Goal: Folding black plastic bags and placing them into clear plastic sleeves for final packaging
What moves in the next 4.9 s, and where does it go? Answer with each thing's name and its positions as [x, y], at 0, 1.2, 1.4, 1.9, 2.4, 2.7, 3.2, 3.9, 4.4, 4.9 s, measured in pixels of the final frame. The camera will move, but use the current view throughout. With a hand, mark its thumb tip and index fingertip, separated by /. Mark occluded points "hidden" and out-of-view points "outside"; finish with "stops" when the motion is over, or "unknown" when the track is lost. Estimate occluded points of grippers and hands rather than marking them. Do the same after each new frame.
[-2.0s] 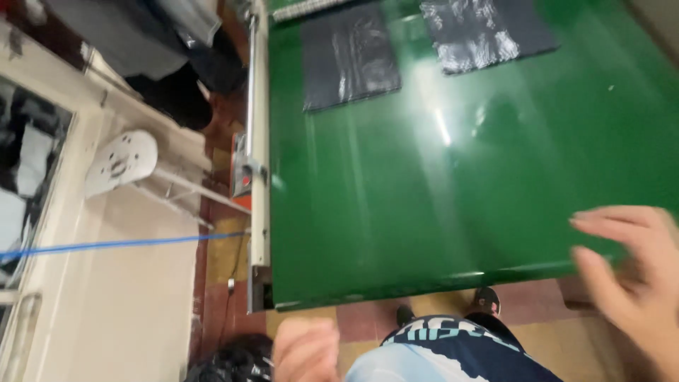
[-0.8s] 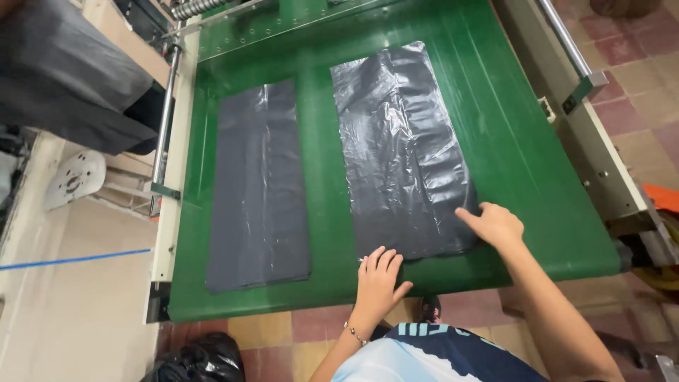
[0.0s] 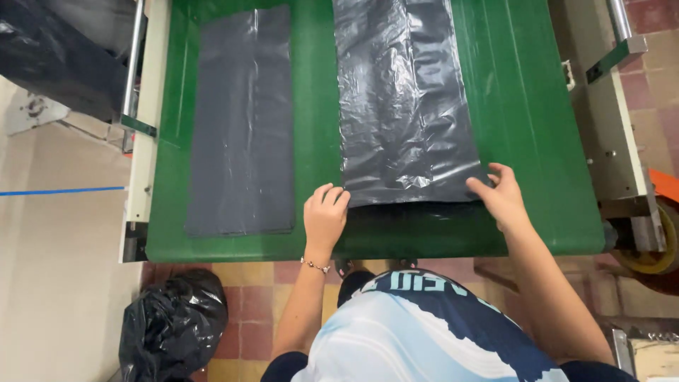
black plastic bag: [403, 95] [401, 104] [401, 102] [399, 114] [402, 130] [402, 127] [406, 119] [405, 107] [403, 99] [398, 94]
left hand: [344, 200]/[346, 196] [343, 207]/[346, 206] [343, 211]/[346, 204] [377, 226]/[377, 206] [422, 216]/[414, 202] [444, 228]/[443, 206] [372, 209]/[376, 202] [359, 100]/[352, 104] [344, 96]/[345, 96] [342, 93]/[339, 92]
right hand: [471, 180]/[491, 166] [468, 187]/[480, 184] [474, 188]/[477, 189] [476, 188]/[484, 174] [474, 207]/[479, 190] [468, 196]/[475, 179] [472, 184]/[466, 163] [495, 80]/[482, 106] [435, 39]/[446, 11] [433, 44]/[435, 24]

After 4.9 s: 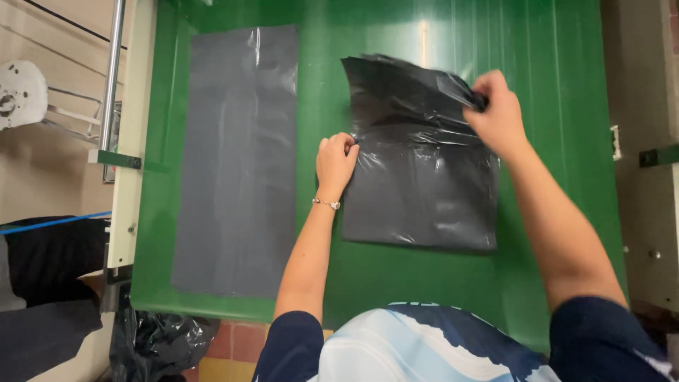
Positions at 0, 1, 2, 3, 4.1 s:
black plastic bag: [422, 164] [425, 203] [444, 228] [427, 235] [427, 235]
black plastic bag: [238, 159] [238, 159] [238, 159] [238, 159] [247, 187]
left hand: [356, 148]/[353, 145] [422, 207]/[418, 171] [396, 203]/[401, 209] [290, 297]/[266, 266] [172, 294]/[169, 292]
right hand: [469, 111]/[475, 90] [396, 196]/[413, 164] [471, 258]/[463, 261] [287, 264]/[275, 245] [293, 286]/[288, 276]

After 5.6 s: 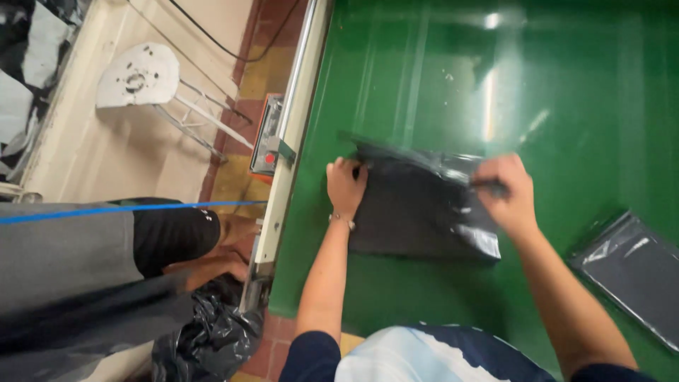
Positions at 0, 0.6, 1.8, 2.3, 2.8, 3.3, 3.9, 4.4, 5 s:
black plastic bag: [419, 202] [418, 201] [424, 215] [438, 234] [442, 236] [619, 269] [594, 259] [600, 262] outside
left hand: [358, 170]/[356, 169] [350, 162]/[350, 162] [411, 281]/[402, 277] [404, 213]/[394, 224] [422, 229]/[414, 222] [612, 262]/[590, 248] [606, 243]/[584, 230] [630, 251]/[603, 226] outside
right hand: [480, 185]/[475, 178] [495, 245]/[479, 241] [411, 281]/[403, 254] [476, 266]/[471, 269] [479, 282]/[477, 271] outside [675, 294]/outside [672, 305]/outside outside

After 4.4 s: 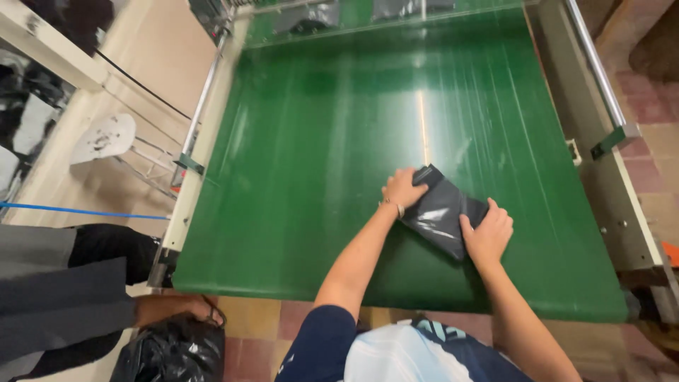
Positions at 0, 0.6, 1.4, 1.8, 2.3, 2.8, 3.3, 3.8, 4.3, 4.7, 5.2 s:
black plastic bag: [443, 212] [429, 309] outside outside outside outside outside outside outside outside outside
left hand: [429, 185]/[416, 175] [423, 284]/[431, 268] outside outside outside outside outside outside outside outside outside
right hand: [462, 218]/[491, 198] [437, 316]/[459, 287] outside outside outside outside outside outside outside outside outside

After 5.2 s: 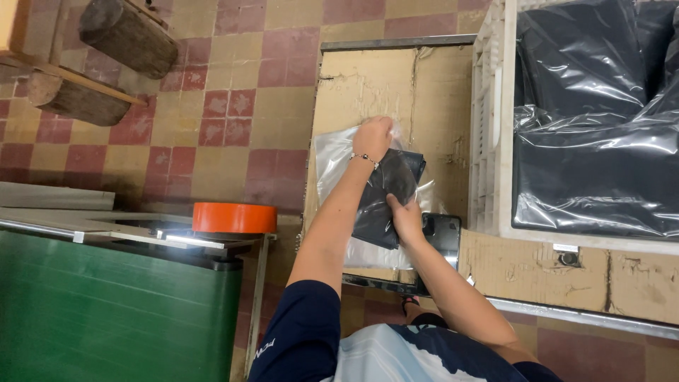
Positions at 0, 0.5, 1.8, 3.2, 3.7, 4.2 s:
black plastic bag: [386, 197] [386, 195] [383, 183] [291, 290] [226, 381] outside
clear plastic sleeve: [382, 183] [381, 180] [378, 174] [234, 369] outside outside
left hand: [388, 133]/[387, 130] [386, 130]/[390, 127] [384, 128]/[385, 127] [214, 335]/[205, 339] outside outside
right hand: [383, 191]/[389, 187] [386, 190]/[393, 189] [392, 179]/[394, 173] [295, 280]/[297, 268] [224, 379]/[218, 359] outside

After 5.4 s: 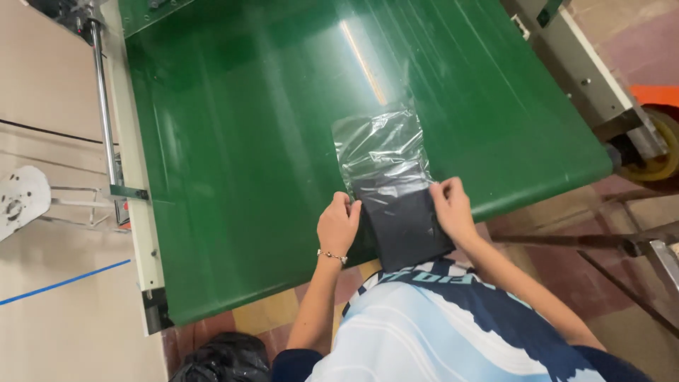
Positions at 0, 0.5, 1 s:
black plastic bag: [403, 221] [411, 208] [530, 199]
clear plastic sleeve: [382, 157] [395, 181] [519, 200]
left hand: [361, 204]/[351, 206] [374, 243]/[375, 237] [436, 212]/[436, 215]
right hand: [433, 187]/[437, 191] [448, 209]/[449, 214] [624, 210]/[617, 222]

